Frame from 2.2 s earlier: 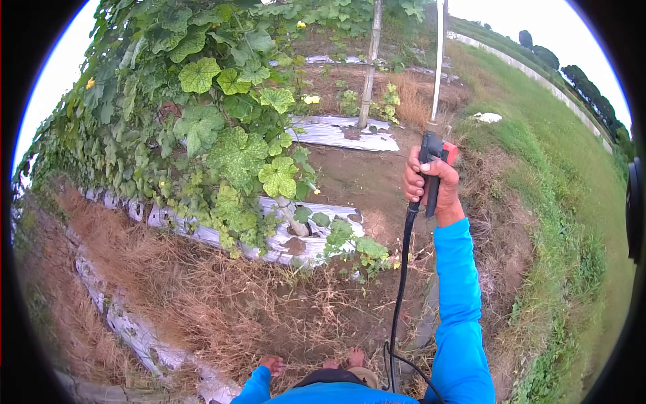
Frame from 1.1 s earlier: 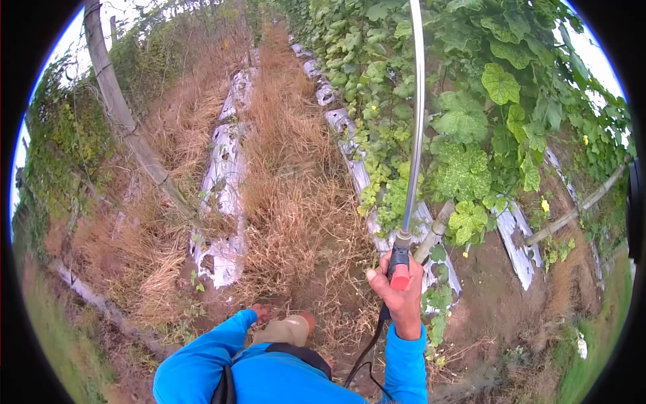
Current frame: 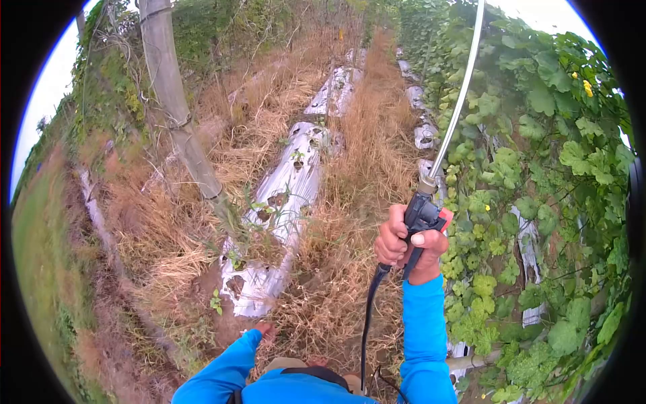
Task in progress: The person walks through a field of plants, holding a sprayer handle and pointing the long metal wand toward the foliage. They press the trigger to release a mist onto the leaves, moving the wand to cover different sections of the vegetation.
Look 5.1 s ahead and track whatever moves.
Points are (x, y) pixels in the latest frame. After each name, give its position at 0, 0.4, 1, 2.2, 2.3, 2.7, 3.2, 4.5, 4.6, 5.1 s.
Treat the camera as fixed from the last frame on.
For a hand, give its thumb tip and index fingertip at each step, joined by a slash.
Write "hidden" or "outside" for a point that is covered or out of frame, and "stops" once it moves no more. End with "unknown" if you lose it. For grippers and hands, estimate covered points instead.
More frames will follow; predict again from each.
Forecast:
sprayer wand with black and red handle: (423, 204) (414, 139) (462, 98) (467, 103) (459, 108) (440, 85) (428, 86) (426, 68) (424, 60) (423, 53)
left hand: (271, 324)/(274, 331) (277, 317)/(279, 323) (303, 243)/(305, 252) (328, 223)/(329, 233) (329, 221)/(331, 229) (334, 189)/(335, 195) (335, 178)/(338, 185) (372, 122)/(373, 126) (376, 115)/(378, 120) (384, 104)/(385, 108)
right hand: (421, 239)/(408, 233) (408, 158)/(402, 162) (456, 108)/(454, 110) (455, 106)/(460, 110) (447, 109)/(452, 113) (437, 88)/(436, 91) (422, 89)/(424, 93) (423, 70)/(426, 72) (420, 62)/(423, 63) (419, 54)/(421, 56)

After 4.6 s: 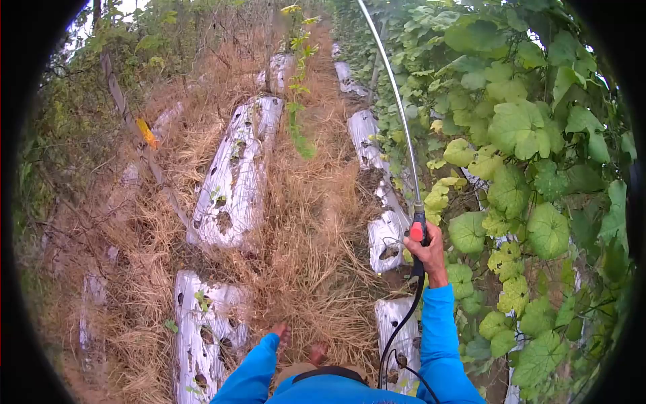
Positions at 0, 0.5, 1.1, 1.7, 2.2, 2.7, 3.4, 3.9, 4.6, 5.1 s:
sprayer wand with black and red handle: (419, 218) (406, 130) (399, 60) (389, 53) (362, 45) (356, 37) (358, 32) (339, 33) (319, 26) (331, 27)
left hand: (285, 321)/(290, 330) (300, 272)/(304, 280) (324, 179)/(328, 188) (305, 162)/(310, 171) (296, 140)/(301, 147) (301, 123)/(306, 130) (303, 103)/(307, 109) (297, 97)/(301, 102) (292, 84)/(295, 89) (301, 79)/(305, 83)
right hand: (403, 240)/(413, 234) (391, 141)/(396, 145) (392, 66)/(394, 71) (383, 60)/(385, 64) (361, 48)/(360, 51) (352, 42)/(354, 43) (359, 34)/(357, 37) (342, 34)/(338, 37) (323, 27)/(319, 30) (329, 30)/(330, 31)

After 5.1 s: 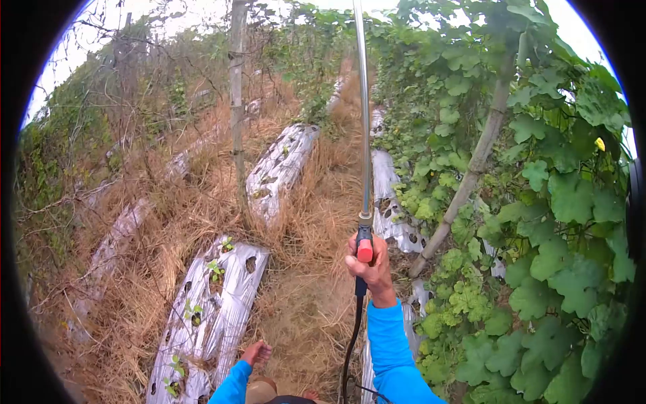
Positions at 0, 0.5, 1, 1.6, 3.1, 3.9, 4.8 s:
sprayer wand with black and red handle: (364, 231) (472, 153) outside outside (443, 22) (338, 116) (361, 70)
left hand: (261, 339)/(270, 349) (299, 320)/(306, 331) (291, 298)/(297, 311) (269, 290)/(276, 302) (269, 298)/(273, 311) (267, 263)/(271, 273) (301, 195)/(304, 202)
right hand: (347, 263)/(355, 255) (458, 174)/(458, 182) outside unknown

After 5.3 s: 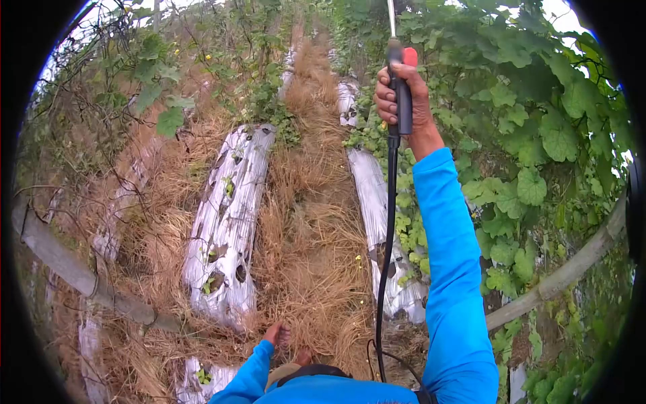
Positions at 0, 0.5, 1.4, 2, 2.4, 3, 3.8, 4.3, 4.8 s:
sprayer wand with black and red handle: (396, 54) (360, 64) (350, 39) outside (315, 1) (343, 35) (342, 29) (362, 18) (379, 5)
left hand: (279, 320)/(287, 330) (270, 279)/(279, 288) (281, 212)/(290, 220) (274, 193)/(283, 202) (274, 202)/(284, 211) (281, 225)/(291, 233) (283, 170)/(291, 178) (281, 162)/(288, 171) (288, 144)/(295, 151)
right hand: (397, 63)/(387, 82) (373, 69)/(359, 80) (364, 43)/(352, 52) outside/(317, 2) outside/(318, 5) (339, 40)/(341, 45) (337, 34)/(342, 39) (358, 21)/(362, 26) outside/(376, 0)

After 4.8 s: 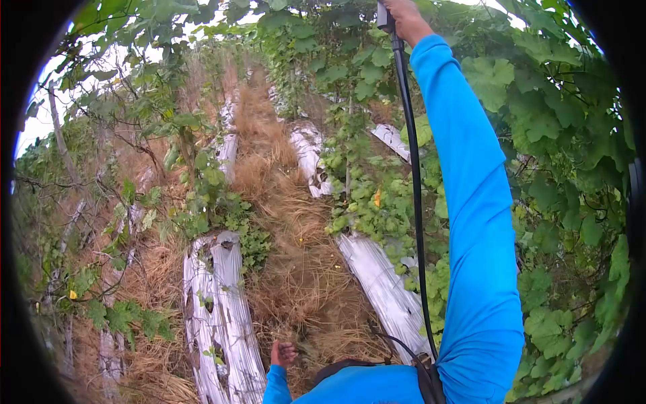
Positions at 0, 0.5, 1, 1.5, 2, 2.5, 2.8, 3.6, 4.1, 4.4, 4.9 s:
sprayer wand with black and red handle: (386, 14) (385, 6) (366, 44) (347, 118) (332, 178) (314, 157) (308, 140) (281, 112) (291, 113) (287, 105) (275, 102)
left hand: (274, 340)/(289, 346) (273, 358)/(288, 363) (274, 369)/(291, 374) (282, 325)/(295, 332) (277, 284)/(288, 292) (270, 250)/(281, 257) (253, 216)/(263, 222) (258, 171)/(265, 177) (254, 169)/(261, 174) (250, 155)/(256, 159) (244, 143)/(250, 146)
right hand: outside outside/(378, 17) (366, 23)/(361, 48) (341, 128)/(344, 132) (332, 188)/(337, 183) (315, 163)/(320, 159) (307, 146)/(313, 142) (281, 116)/(284, 114) (289, 116)/(294, 115) (284, 108)/(288, 107) (272, 104)/(277, 103)

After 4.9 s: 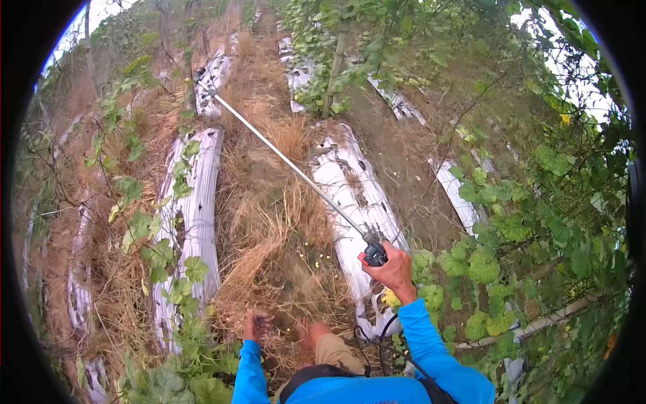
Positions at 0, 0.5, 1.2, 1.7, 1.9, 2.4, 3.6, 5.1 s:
sprayer wand with black and red handle: (372, 246) (340, 182) (304, 114) (268, 58) (271, 57) (278, 72) outside outside
left hand: (249, 311)/(265, 317) (240, 247)/(252, 257) (233, 191)/(245, 201) (231, 155)/(241, 163) (221, 149)/(230, 156) (220, 134)/(229, 141) (240, 94)/(244, 101) (241, 95)/(245, 102)
right hand: (364, 260)/(382, 258) (335, 193)/(344, 187) (301, 123)/(308, 120) (262, 65)/(269, 62) (265, 64)/(271, 62) (273, 78)/(278, 78) outside outside

